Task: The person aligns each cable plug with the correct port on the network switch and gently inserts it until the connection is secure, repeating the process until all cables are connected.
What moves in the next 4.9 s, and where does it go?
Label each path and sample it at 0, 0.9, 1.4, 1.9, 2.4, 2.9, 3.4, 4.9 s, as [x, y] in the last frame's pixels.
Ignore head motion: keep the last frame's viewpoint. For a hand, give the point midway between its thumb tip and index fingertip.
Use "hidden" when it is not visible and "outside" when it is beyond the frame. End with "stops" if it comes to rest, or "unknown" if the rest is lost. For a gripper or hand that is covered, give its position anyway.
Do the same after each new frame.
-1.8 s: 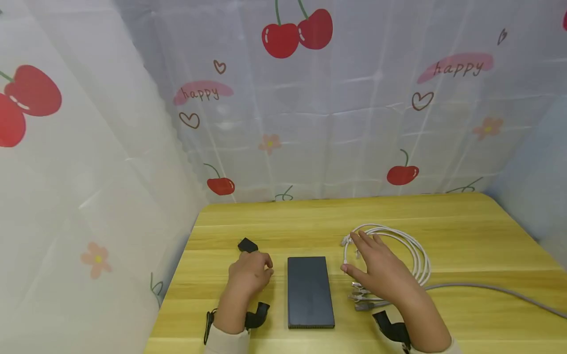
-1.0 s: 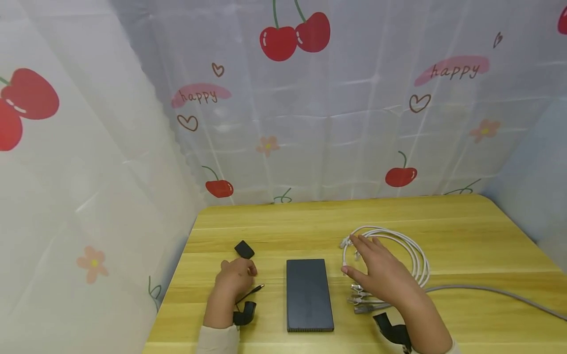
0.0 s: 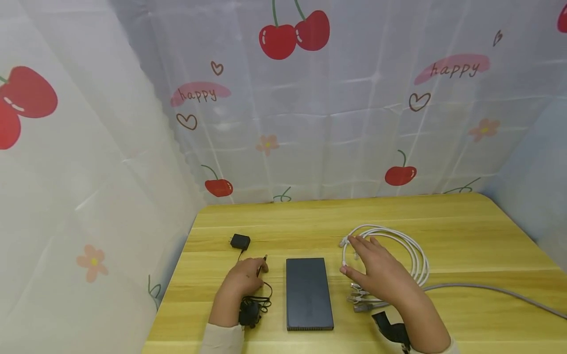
black power adapter with cord: [240, 242] [238, 250] [244, 263] [248, 272] [260, 270] [260, 271] [288, 272] [266, 234]
left hand: [268, 277] [273, 257] [284, 250] [295, 250] [308, 251] [305, 254] [289, 257] [292, 252]
right hand: [348, 253] [317, 264] [292, 262] [288, 273] [300, 256] [295, 252] [296, 255] [285, 262]

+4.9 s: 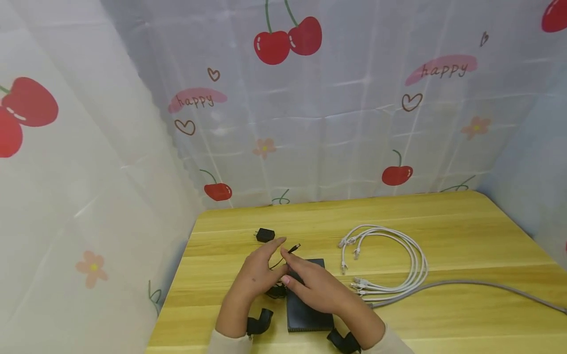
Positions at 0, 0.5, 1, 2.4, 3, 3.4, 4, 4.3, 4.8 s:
black network switch: [307, 300] [307, 300] [308, 295] [314, 280] [315, 274] [316, 270] stops
left hand: [291, 253] [285, 251] [280, 262] [283, 267] [293, 274] [297, 279] [299, 277] stops
right hand: [284, 263] [288, 268] [295, 296] [299, 296] [301, 286] [302, 283] stops

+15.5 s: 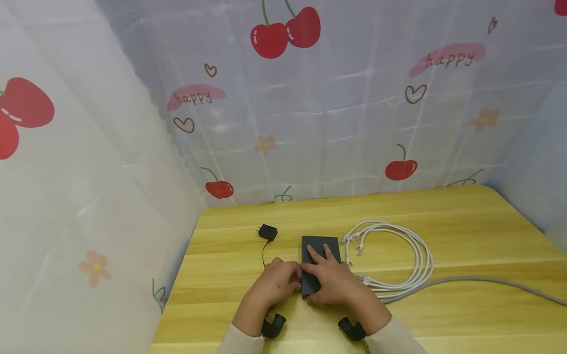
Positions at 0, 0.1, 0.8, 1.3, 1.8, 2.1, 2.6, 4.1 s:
left hand: [304, 284] [304, 286] [336, 274] [355, 291] [352, 291] [349, 289] [348, 285] [349, 284]
right hand: [303, 281] [304, 278] [363, 307] [360, 304] [348, 278] [348, 272] [348, 282] [345, 282]

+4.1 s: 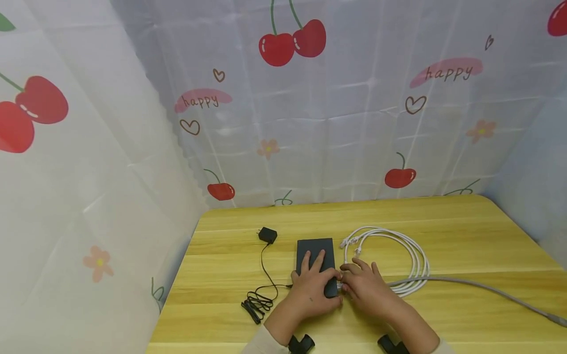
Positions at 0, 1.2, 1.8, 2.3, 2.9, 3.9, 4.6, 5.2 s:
gray ethernet cable: [457, 281] [457, 282] [458, 281] [458, 282] [455, 288] [458, 311] stops
right hand: [343, 286] [351, 286] [350, 289] [349, 292] [345, 297] [352, 303] [348, 288] [350, 283]

